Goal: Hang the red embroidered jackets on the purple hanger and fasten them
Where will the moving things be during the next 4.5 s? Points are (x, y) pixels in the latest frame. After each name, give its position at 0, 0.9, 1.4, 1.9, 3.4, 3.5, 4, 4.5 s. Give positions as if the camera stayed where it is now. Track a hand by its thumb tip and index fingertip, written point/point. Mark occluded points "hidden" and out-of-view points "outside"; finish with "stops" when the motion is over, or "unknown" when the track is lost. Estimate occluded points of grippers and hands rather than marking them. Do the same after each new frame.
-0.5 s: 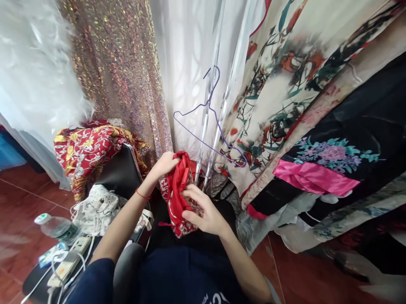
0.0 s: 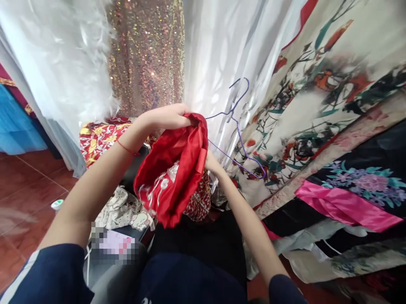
red embroidered skirt: (176, 173) (141, 108) (128, 158) (116, 157) (195, 161) (190, 170) (205, 185) (205, 176)
left hand: (189, 128)/(188, 132) (92, 65)/(103, 51) (105, 182)/(110, 174) (85, 173)/(73, 171) (190, 140)/(190, 140) (194, 142)/(193, 145) (215, 157)/(214, 145) (216, 145)/(210, 144)
right hand: (190, 159)/(192, 152) (148, 91)/(149, 84) (127, 162)/(118, 155) (124, 165)/(113, 154) (216, 155)/(213, 154) (213, 160)/(211, 160) (221, 165)/(217, 161) (205, 181)/(226, 163)

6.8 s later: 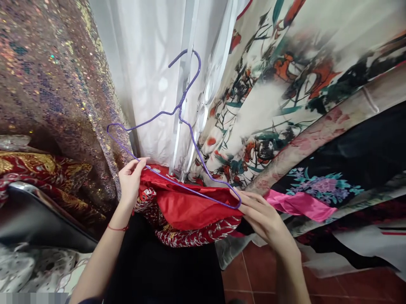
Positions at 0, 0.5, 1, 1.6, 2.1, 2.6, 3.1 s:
red embroidered skirt: (187, 209) (196, 206) (185, 197) (175, 200) (168, 197) (167, 189) (176, 195)
left hand: (146, 161)/(148, 160) (151, 169)/(153, 172) (142, 170)/(142, 174) (145, 181)/(139, 173) (121, 155)/(127, 157) unknown
right hand: (241, 210)/(229, 207) (251, 194)/(242, 191) (216, 145)/(209, 148) (194, 148)/(191, 144) (195, 151)/(196, 151) (205, 153)/(205, 152) (209, 151)/(209, 149)

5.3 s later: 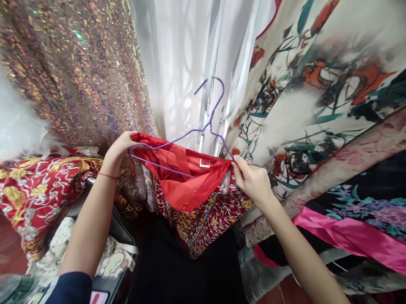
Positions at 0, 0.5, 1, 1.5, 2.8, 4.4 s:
red embroidered skirt: (193, 193) (192, 195) (194, 196) (200, 192) (196, 197) (189, 200)
left hand: (150, 147)/(145, 143) (137, 145)/(141, 146) (145, 143)/(152, 136) (157, 157)/(159, 154) (162, 155)/(166, 158) (165, 159)/(171, 161)
right hand: (233, 165)/(231, 158) (232, 164)/(230, 157) (233, 166)/(232, 159) (242, 160)/(244, 149) (176, 161)/(170, 154) (168, 109)/(169, 106)

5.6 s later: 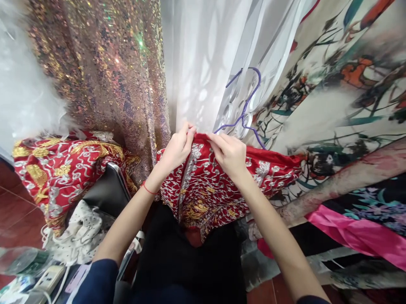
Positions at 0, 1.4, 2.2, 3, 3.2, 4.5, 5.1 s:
red embroidered skirt: (213, 187) (227, 178) (230, 177) (232, 178) (234, 177) (230, 176) (231, 181)
left hand: (196, 129)/(198, 133) (210, 149)/(207, 149) (210, 150)/(209, 148) (211, 150)/(210, 146) (210, 150)/(208, 144) (186, 194)/(186, 200) (187, 190)/(185, 197)
right hand: (210, 139)/(204, 138) (183, 188)/(183, 191) (188, 195)/(186, 195) (189, 192)/(188, 194) (188, 192)/(187, 192) (187, 166)/(186, 169) (196, 156)/(194, 159)

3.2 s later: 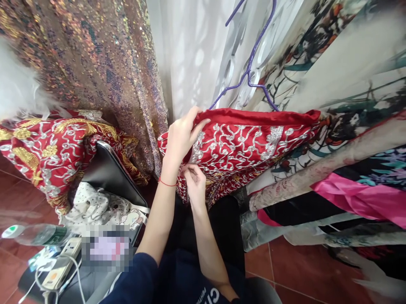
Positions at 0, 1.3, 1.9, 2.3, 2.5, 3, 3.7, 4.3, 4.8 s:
red embroidered skirt: (233, 150) (230, 150) (231, 155) (216, 155) (217, 154) (206, 152) (208, 150) (217, 147) (216, 146)
left hand: (207, 121)/(204, 115) (185, 172)/(185, 178) (185, 168)/(184, 175) (172, 122)/(162, 115) (172, 104)/(171, 117) (150, 98)/(153, 113) (168, 120)/(168, 119) (175, 172)/(175, 167) (172, 122)/(172, 122)
right hand: (185, 168)/(184, 169) (182, 141)/(181, 145) (190, 129)/(189, 133) (283, 149)/(290, 136) (301, 131)/(294, 131) (275, 115)/(268, 120) (263, 131)/(272, 120) (170, 120)/(172, 118) (186, 149)/(176, 153)

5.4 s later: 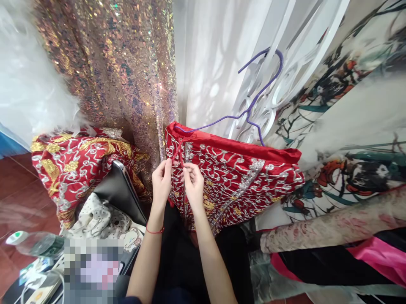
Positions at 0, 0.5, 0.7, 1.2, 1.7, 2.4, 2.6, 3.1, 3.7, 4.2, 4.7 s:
red embroidered skirt: (228, 179) (227, 180) (227, 179) (226, 180) (228, 180) (229, 178) (229, 177) (229, 178) (226, 180) stops
left hand: (172, 161)/(178, 168) (182, 180)/(180, 187) (184, 182)/(182, 183) (178, 190)/(175, 197) (174, 191)/(173, 197) (182, 192)/(180, 200) (182, 193)/(179, 199) (185, 179)/(184, 186) (174, 151)/(175, 149) (179, 134)/(180, 136) (170, 148)/(176, 150)
right hand: (185, 170)/(182, 167) (188, 194)/(181, 190) (184, 201)/(181, 208) (174, 178)/(172, 180) (177, 174)/(175, 174) (194, 182)/(192, 175) (191, 187)/(185, 177) (203, 185)/(199, 180) (195, 167)/(198, 159) (187, 136)/(184, 138) (197, 142)/(195, 148)

